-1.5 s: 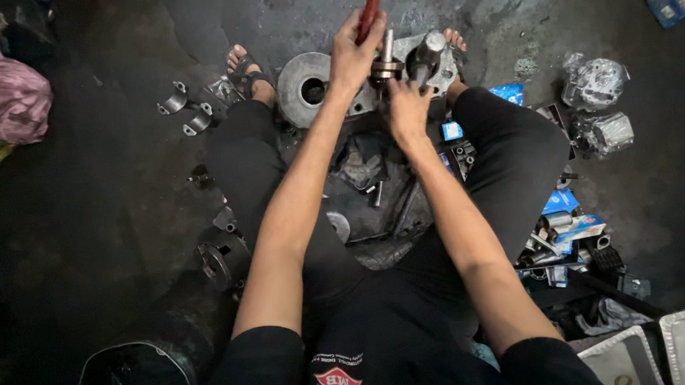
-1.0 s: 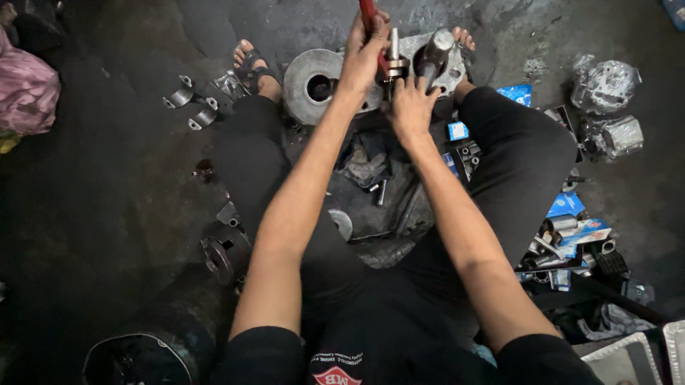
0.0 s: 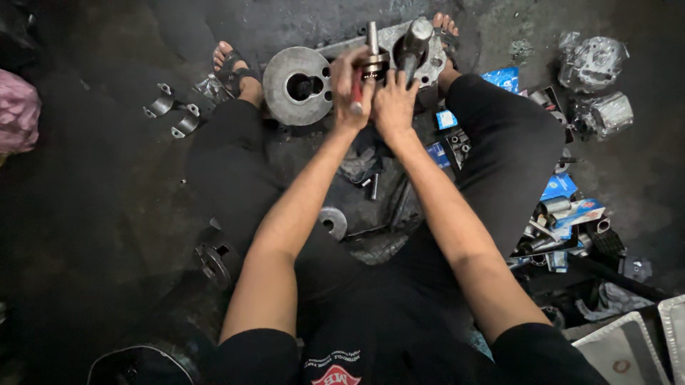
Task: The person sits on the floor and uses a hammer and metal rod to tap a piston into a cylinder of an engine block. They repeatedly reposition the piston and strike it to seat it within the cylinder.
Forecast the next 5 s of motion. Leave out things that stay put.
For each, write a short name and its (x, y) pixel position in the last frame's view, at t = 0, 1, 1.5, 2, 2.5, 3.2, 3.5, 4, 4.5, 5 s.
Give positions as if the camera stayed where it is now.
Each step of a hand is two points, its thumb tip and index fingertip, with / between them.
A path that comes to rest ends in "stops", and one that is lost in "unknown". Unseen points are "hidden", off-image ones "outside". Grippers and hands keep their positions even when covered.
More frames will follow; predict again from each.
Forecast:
red metal chisel: (356, 92) (340, 67) (378, 106) (372, 98) (373, 93) (386, 85) (390, 83) (381, 74) (367, 87) (366, 97)
large steel sledgehammer: (412, 47) (412, 47) (412, 47) (412, 47) (415, 47) (530, 259) (415, 162) (452, 152) (433, 144) (449, 148)
crankshaft half with bearing: (374, 61) (378, 61) (375, 59) (378, 60) (377, 58) (380, 55) (381, 55) (383, 51) (382, 60) (379, 61)
left hand: (368, 79)/(363, 60) (358, 55)/(370, 65) (391, 108)/(389, 94) (381, 86)/(382, 42) (380, 79)/(387, 54) (395, 75)/(392, 53) (393, 72)/(393, 51) (391, 68)/(392, 47) (375, 70)/(383, 47) (371, 73)/(384, 55)
right hand: (376, 92)/(382, 81) (381, 104)/(387, 92) (377, 86)/(382, 64) (376, 97)/(379, 76) (392, 86)/(416, 72) (449, 189)/(462, 174) (416, 174)/(417, 143) (426, 164)/(434, 143) (417, 163)/(424, 147) (423, 168)/(433, 149)

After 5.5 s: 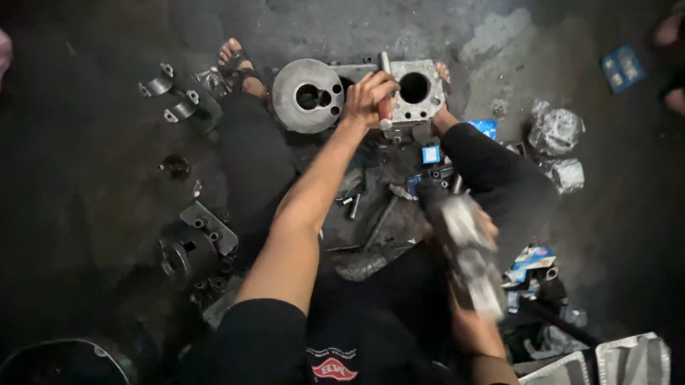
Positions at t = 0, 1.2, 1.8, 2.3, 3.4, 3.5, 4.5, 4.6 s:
red metal chisel: (384, 109) (366, 107) (388, 98) (380, 103) (328, 47) (374, 35) (501, 268) (501, 264)
large steel sledgehammer: (467, 251) (464, 140) (454, 168) (628, 189) (423, 87) (421, 88) stops
crankshaft half with bearing: (387, 86) (391, 88) (393, 82) (398, 78) (386, 88) (386, 88) (383, 75) (386, 50)
left hand: (391, 101)/(396, 88) (381, 92)/(396, 81) (396, 85)/(401, 78) (407, 95)/(408, 81) (364, 46)/(379, 49) (387, 51)/(392, 47) (385, 52)/(374, 55) (376, 30)/(373, 36)
right hand: (432, 212)/(445, 205) (436, 167)/(435, 162) (426, 186)/(427, 172) (551, 255)/(571, 231) (422, 93)/(438, 92) (419, 80)/(430, 69) (522, 243)/(515, 242) (549, 236)/(545, 236)

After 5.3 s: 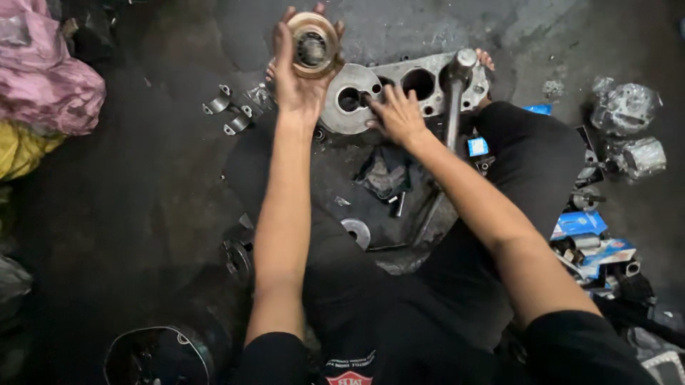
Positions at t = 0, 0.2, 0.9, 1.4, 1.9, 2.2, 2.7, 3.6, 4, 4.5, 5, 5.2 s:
large steel sledgehammer: (459, 77) (459, 77) (459, 77) (459, 77) (459, 77) (459, 77) (452, 89) (394, 72) (398, 79) (412, 71) (403, 76) (418, 79)
crankshaft half with bearing: (310, 46) (327, 50) (379, 87) (371, 90) (361, 97) (358, 98) (372, 95) (376, 92) (372, 93) (381, 90) stops
large round steel plate with holes: (350, 98) (351, 99) (365, 91) (367, 95) (368, 105) (371, 102) (371, 99) (366, 96) stops
left hand: (284, 34)/(296, 14) (327, 37)/(325, 23) (392, 113)/(391, 100) (377, 115)/(366, 71) (365, 115)/(365, 89) (366, 99)/(369, 86) (382, 117)/(368, 72) (385, 113)/(365, 65) (388, 108)/(365, 62) (387, 89)/(388, 69) (386, 95)/(388, 66) (384, 94)/(390, 77)
right hand: (368, 126)/(362, 94) (374, 130)/(366, 96) (428, 109)/(433, 86) (429, 117)/(432, 95) (483, 172)/(490, 154) (595, 217)/(597, 215) (428, 101)/(471, 79) (398, 119)/(411, 81) (402, 124)/(412, 95) (399, 106)/(409, 90) (395, 104)/(407, 96) (413, 105)/(423, 102)

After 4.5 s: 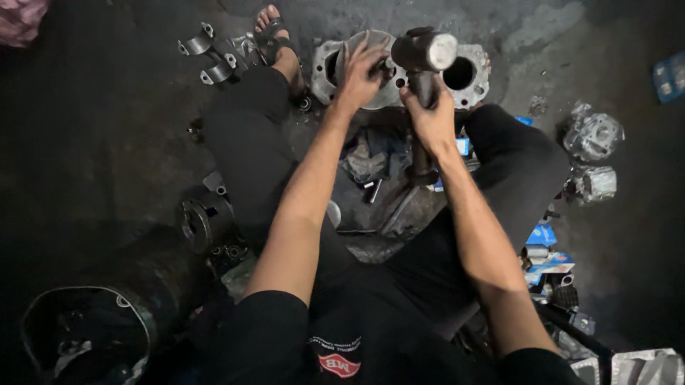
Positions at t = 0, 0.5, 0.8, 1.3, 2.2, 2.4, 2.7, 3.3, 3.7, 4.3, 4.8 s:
large steel sledgehammer: (423, 56) (411, 58) (425, 66) (426, 59) (427, 45) (407, 68) (415, 66) (667, 152) (615, 113) (536, 55) (400, 74)
left hand: (388, 69)/(395, 47) (386, 76)/(395, 45) (384, 74)/(394, 57) (393, 75)/(399, 57) (387, 74)/(389, 58) (385, 81)/(389, 60) (387, 77)/(395, 56) (397, 75)/(398, 53) (399, 78)/(399, 61) (393, 75)/(392, 57) (388, 80)/(387, 54)
right hand: (402, 90)/(415, 75) (398, 87)/(410, 81) (416, 92)/(424, 91) (651, 71)/(659, 55) (412, 96)/(418, 70) (398, 111)/(419, 86) (402, 110)/(414, 84) (523, 101)/(541, 90) (654, 98)/outside (473, 80)/(483, 76) (393, 113)/(405, 93)

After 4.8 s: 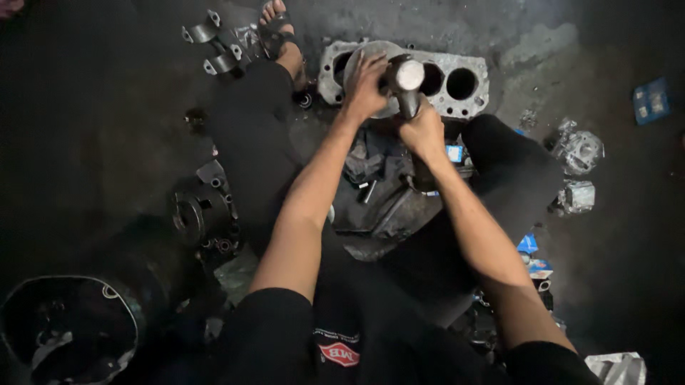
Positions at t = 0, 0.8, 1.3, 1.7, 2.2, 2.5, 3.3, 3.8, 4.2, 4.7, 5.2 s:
large steel sledgehammer: (406, 79) (463, 89) (534, 65) (639, 30) (473, 77) (467, 80) stops
crankshaft half with bearing: (385, 83) (392, 83) (396, 82) (392, 81) (397, 84) (400, 60) (390, 76) (395, 80) (392, 81) (390, 89) (402, 111)
left hand: (393, 85)/(394, 59) (399, 84)/(404, 61) (403, 86)/(406, 64) (408, 81)/(406, 56) (408, 84)/(408, 69) (404, 24)/(417, 32) (367, 36)/(384, 37) (377, 40)/(392, 41) (378, 37)/(393, 42) (391, 49)/(400, 53) (405, 74)/(427, 86)
right hand: (396, 118)/(408, 98) (428, 127)/(440, 110) unknown

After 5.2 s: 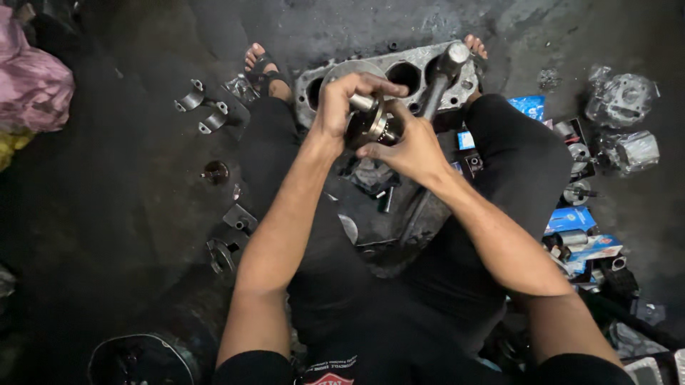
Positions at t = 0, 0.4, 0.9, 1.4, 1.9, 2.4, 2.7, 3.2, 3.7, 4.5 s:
crankshaft half with bearing: (375, 120) (377, 117) (413, 87) (410, 86) (408, 83) (412, 73) stops
large round steel plate with holes: (353, 83) (353, 83) (353, 83) (353, 83) (339, 99) stops
left hand: (364, 85)/(392, 89) (360, 75)/(386, 84) (408, 94)/(412, 77) (396, 92)/(399, 65) (379, 119)/(375, 68) (403, 73)/(408, 55) (401, 78)/(405, 60) (399, 82)/(409, 61) (401, 79)/(409, 62) (403, 72)/(408, 56)
right hand: (362, 154)/(380, 108) (366, 150)/(388, 105) (433, 84)/(411, 122) (407, 113)/(425, 83) (395, 89)/(402, 98) (400, 80)/(410, 69) (396, 104)/(412, 74) (435, 80)/(439, 62) (410, 108)/(419, 108) (399, 101)/(399, 100)

